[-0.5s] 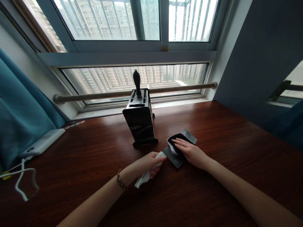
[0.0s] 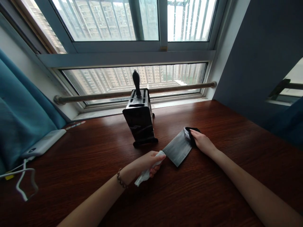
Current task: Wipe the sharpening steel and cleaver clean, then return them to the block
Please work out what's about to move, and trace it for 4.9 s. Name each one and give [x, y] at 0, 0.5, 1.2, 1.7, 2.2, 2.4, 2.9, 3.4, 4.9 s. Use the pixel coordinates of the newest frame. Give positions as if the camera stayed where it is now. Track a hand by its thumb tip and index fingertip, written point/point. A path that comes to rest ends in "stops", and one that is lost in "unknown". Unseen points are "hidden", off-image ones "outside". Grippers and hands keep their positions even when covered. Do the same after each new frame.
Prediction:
cleaver with white-wrapped handle: [173, 151] [172, 144] [35, 27] [76, 25] [92, 46] [93, 50] [93, 48] [94, 43] [130, 88]
black and white cloth: [191, 134] [201, 132] stops
left hand: [166, 155]/[160, 162] [161, 153]/[157, 158] [9, 67]/outside [42, 6]/[41, 18] [70, 29]/[71, 40] [74, 35]/[73, 44] [73, 33]/[73, 44] [81, 23]/[78, 37] [127, 82]/[130, 84]
right hand: [194, 136]/[188, 131] [204, 130]/[199, 128] [202, 132]/[199, 130] stops

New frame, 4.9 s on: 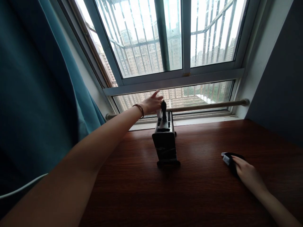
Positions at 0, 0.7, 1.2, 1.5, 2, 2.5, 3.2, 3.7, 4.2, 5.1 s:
cleaver with white-wrapped handle: [159, 113] [160, 109] [160, 109] [160, 109] [160, 109] [158, 109] [187, 104] [264, 103] [282, 103] [282, 103]
black and white cloth: [230, 160] [233, 160] [223, 198] [206, 199] [201, 200] [201, 200] [201, 200] [201, 200] [201, 200] [208, 201]
black knife block: [165, 141] [165, 141] [165, 141] [165, 141] [165, 141] [164, 138] [193, 133] [265, 144] [281, 147] [281, 147]
left hand: [156, 107]/[158, 109] [176, 133]/[177, 124] [204, 175]/[207, 179] [195, 181]/[192, 181] [160, 160]/[149, 148] unknown
right hand: [234, 163]/[229, 158] [234, 157]/[231, 153] [226, 174]/[210, 182] [228, 183]/[227, 180] [180, 143]/[185, 133] [157, 148]/[147, 141] [199, 149]/[194, 130] [279, 163]/[295, 143] [290, 178]/outside [233, 222]/[236, 201]

